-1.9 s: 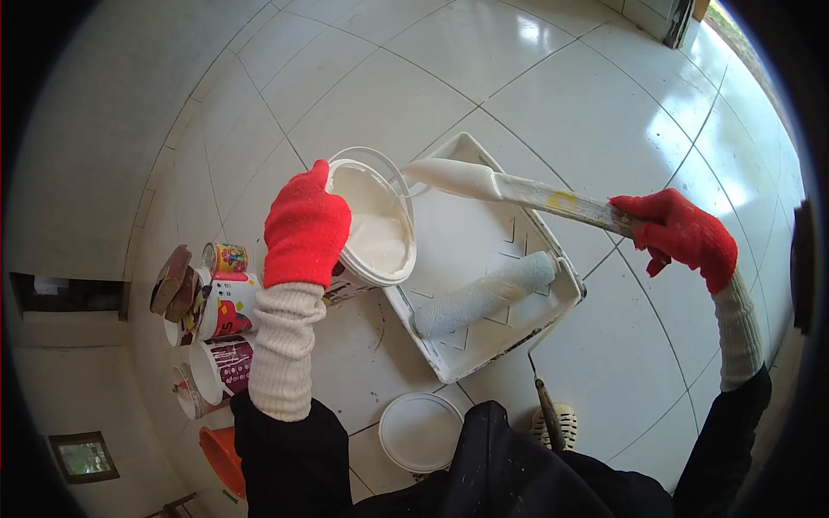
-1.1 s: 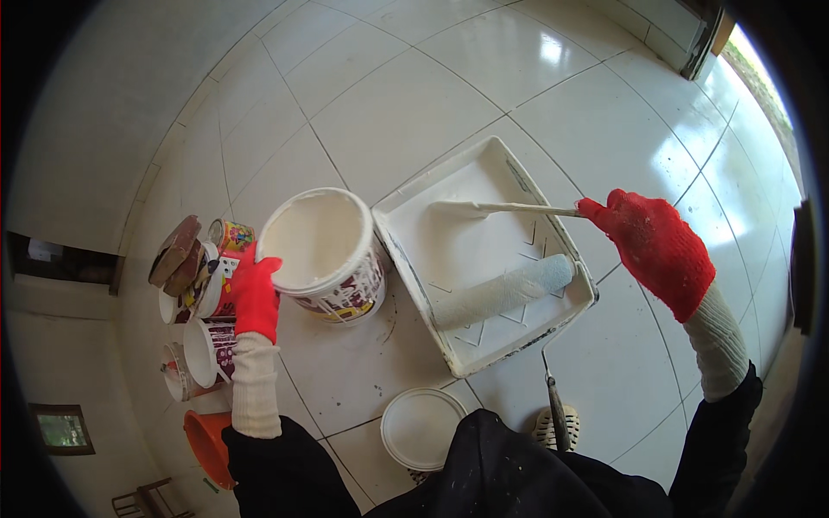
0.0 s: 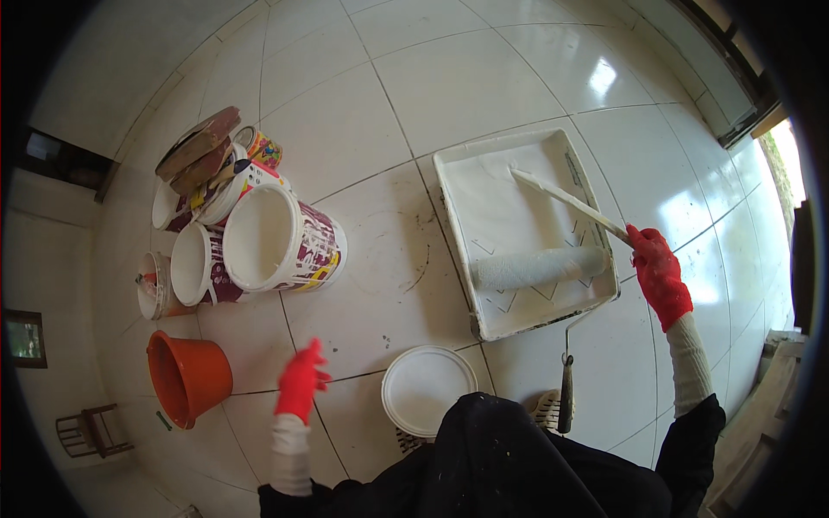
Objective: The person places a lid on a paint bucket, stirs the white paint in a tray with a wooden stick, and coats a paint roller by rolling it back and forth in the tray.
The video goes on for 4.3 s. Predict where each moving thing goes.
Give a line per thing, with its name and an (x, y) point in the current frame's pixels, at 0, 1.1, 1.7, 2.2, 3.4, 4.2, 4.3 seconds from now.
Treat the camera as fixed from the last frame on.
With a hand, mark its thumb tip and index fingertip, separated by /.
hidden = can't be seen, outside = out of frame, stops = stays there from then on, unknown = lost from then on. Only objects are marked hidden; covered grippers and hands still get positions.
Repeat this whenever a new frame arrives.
round printed bucket lid: (429, 390) (218, 244) (242, 241) (241, 237) (258, 231) stops
wooden stirring stick: (576, 205) hidden (553, 230) (553, 230) hidden (582, 217) (580, 213)
left hand: (315, 340)/(319, 347) (186, 263)/(216, 232) (240, 242)/(220, 237) (233, 233)/(222, 237) (276, 228)/(255, 201) unknown
right hand: (634, 246)/(627, 229) (333, 219)/(301, 202) (318, 230)/(290, 232) (293, 217)/(281, 187) (508, 210)/(498, 165) (619, 276)/(606, 249) (621, 277)/(609, 250)

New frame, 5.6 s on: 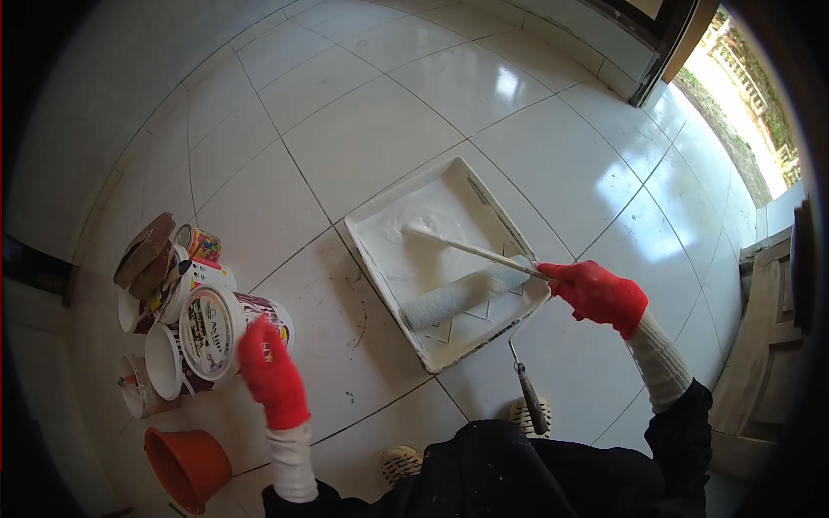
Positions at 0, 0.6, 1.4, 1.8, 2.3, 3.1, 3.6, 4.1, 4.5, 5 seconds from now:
wooden stirring stick: (483, 253) (471, 238) (468, 256) (481, 236) (481, 242) (483, 243) (506, 228) (498, 227) (491, 250) (468, 239)
left hand: (271, 325)/(262, 313) (420, 361)/(406, 348) (426, 352)/(420, 343) (426, 351)/(424, 352) (426, 352)/(421, 354) (429, 358)/(425, 362) stops
right hand: (557, 281)/(539, 265) (551, 272)/(532, 250) (549, 286)/(529, 264) (557, 270)/(537, 250) (557, 279)/(537, 260) (570, 288)/(553, 266) (582, 280)/(568, 256) (558, 280)/(550, 256) (566, 308)/(556, 279) (536, 297)/(531, 271)

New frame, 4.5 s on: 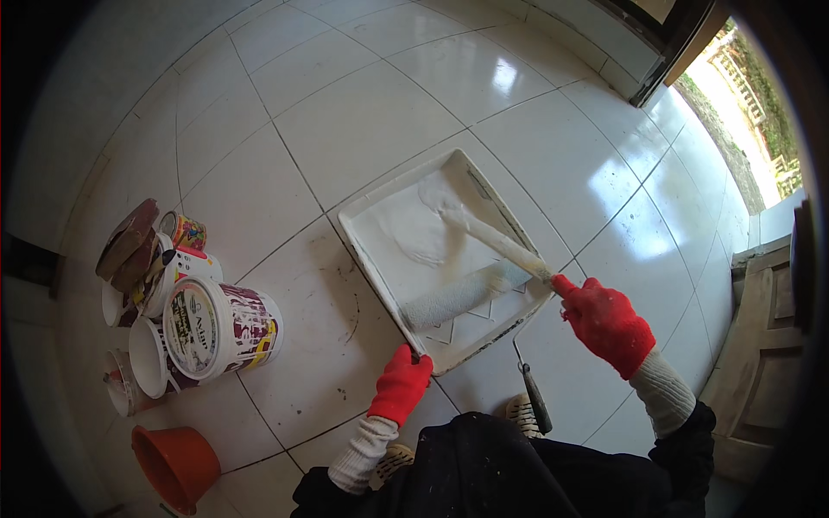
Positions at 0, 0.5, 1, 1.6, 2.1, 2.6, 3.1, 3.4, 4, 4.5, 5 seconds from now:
wooden stirring stick: (505, 247) (483, 234) (441, 273) (506, 233) (452, 255) (452, 285) (440, 273) (436, 265) (502, 228) (484, 259) (492, 249)
right hand: (570, 307)/(561, 278) (541, 295)/(536, 268) (504, 330)/(493, 300) (558, 288)/(553, 263) (511, 307)/(504, 282) (521, 335)/(507, 306) (508, 325)/(495, 296) (499, 317)/(485, 290) (565, 287)/(555, 261) (546, 314)/(536, 286) (559, 307)/(550, 278)

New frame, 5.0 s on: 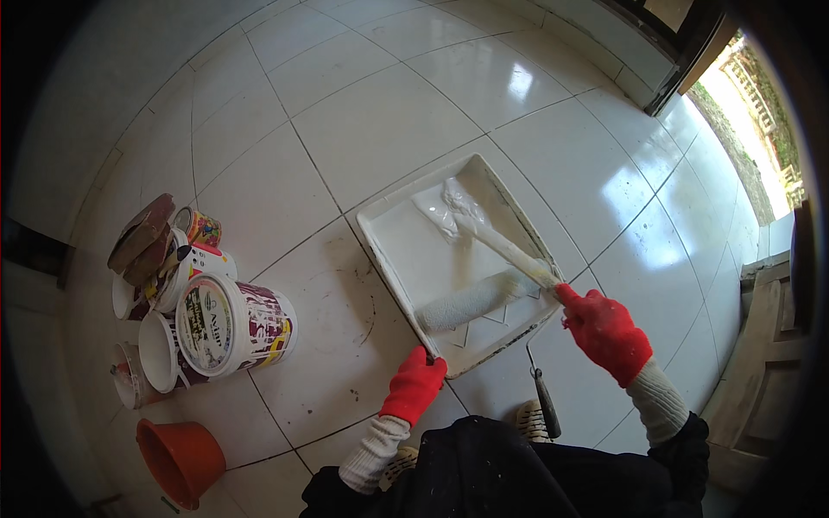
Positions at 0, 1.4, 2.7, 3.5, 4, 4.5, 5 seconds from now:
wooden stirring stick: (512, 254) (524, 243) (550, 248) (533, 244) (519, 235) (526, 232) (500, 252)
right hand: (575, 314)/(568, 285) (587, 299)/(576, 274) (599, 305)/(595, 281) (586, 308)/(580, 278) (578, 301)/(571, 272) (577, 299)/(572, 270) (566, 308)/(559, 277)

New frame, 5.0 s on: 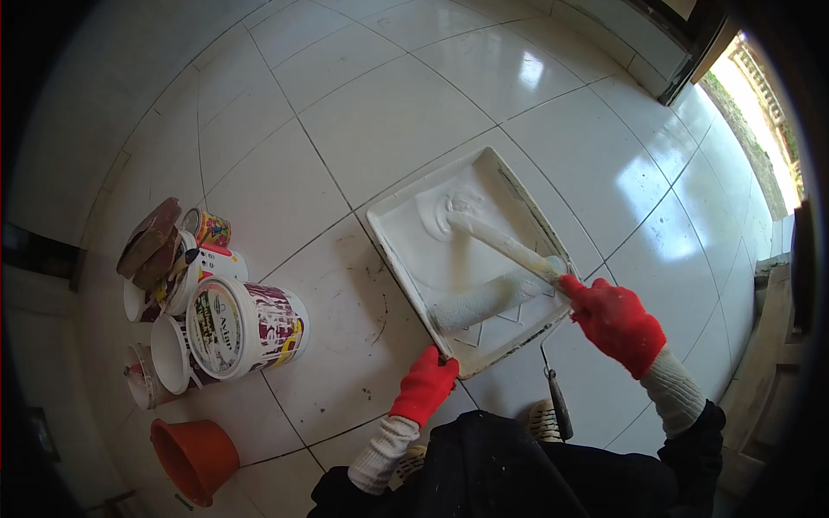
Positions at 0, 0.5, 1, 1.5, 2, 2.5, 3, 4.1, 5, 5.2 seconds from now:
wooden stirring stick: (512, 250) (492, 264) (487, 253) (482, 258) (477, 263) (479, 260) (480, 247) (502, 272) (537, 268) (531, 259)
paint roller with dark handle: (496, 295) (496, 295) (496, 295) (496, 295) (496, 295) (496, 295) (496, 295) (496, 295) (480, 265) (491, 269)
right hand: (580, 308)/(572, 276) (560, 318)/(545, 286) (553, 310)/(535, 279) (553, 304)/(536, 277) (554, 303)/(536, 275) (554, 304)/(536, 278) (552, 297)/(534, 271) (570, 317)/(556, 294) (600, 341)/(582, 326) (589, 330)/(571, 316)

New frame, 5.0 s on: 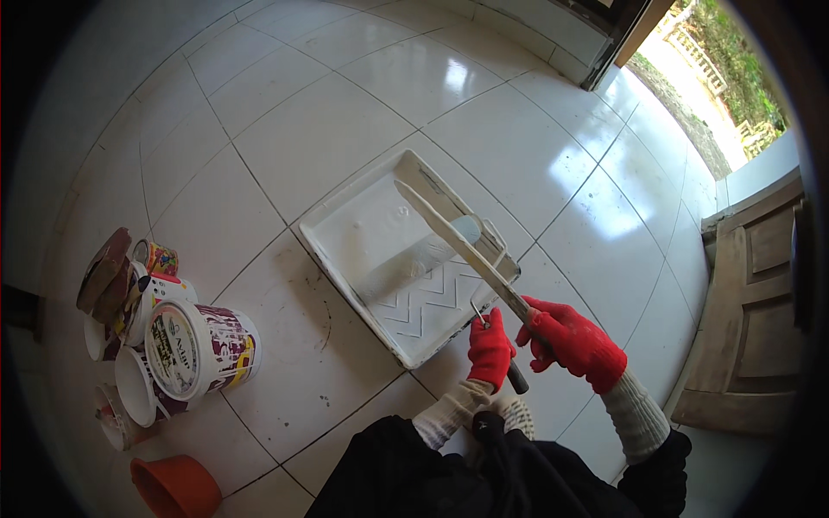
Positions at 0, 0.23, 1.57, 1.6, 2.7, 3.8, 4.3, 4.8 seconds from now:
wooden stirring stick: (466, 251) (461, 245) (434, 261) (441, 262) (438, 282) (440, 286) (491, 311) (429, 271)
paint roller with dark handle: (418, 260) (431, 264) (431, 268) (434, 268) (435, 265) (449, 263) (436, 264) (444, 269)
left hand: (499, 306)/(501, 320) (505, 306)/(506, 319) (492, 324)/(501, 319) (495, 323)/(502, 319) (496, 319)/(511, 334) (505, 320)/(517, 326) (495, 316)/(513, 336) (507, 337)/(516, 323)
right hand: (537, 308)/(520, 300) (526, 301)/(510, 293) (495, 337)/(496, 306) (500, 340)/(501, 308) (530, 361)/(519, 327) (524, 360)/(508, 322) (575, 392)/(566, 351) (492, 345)/(487, 305)

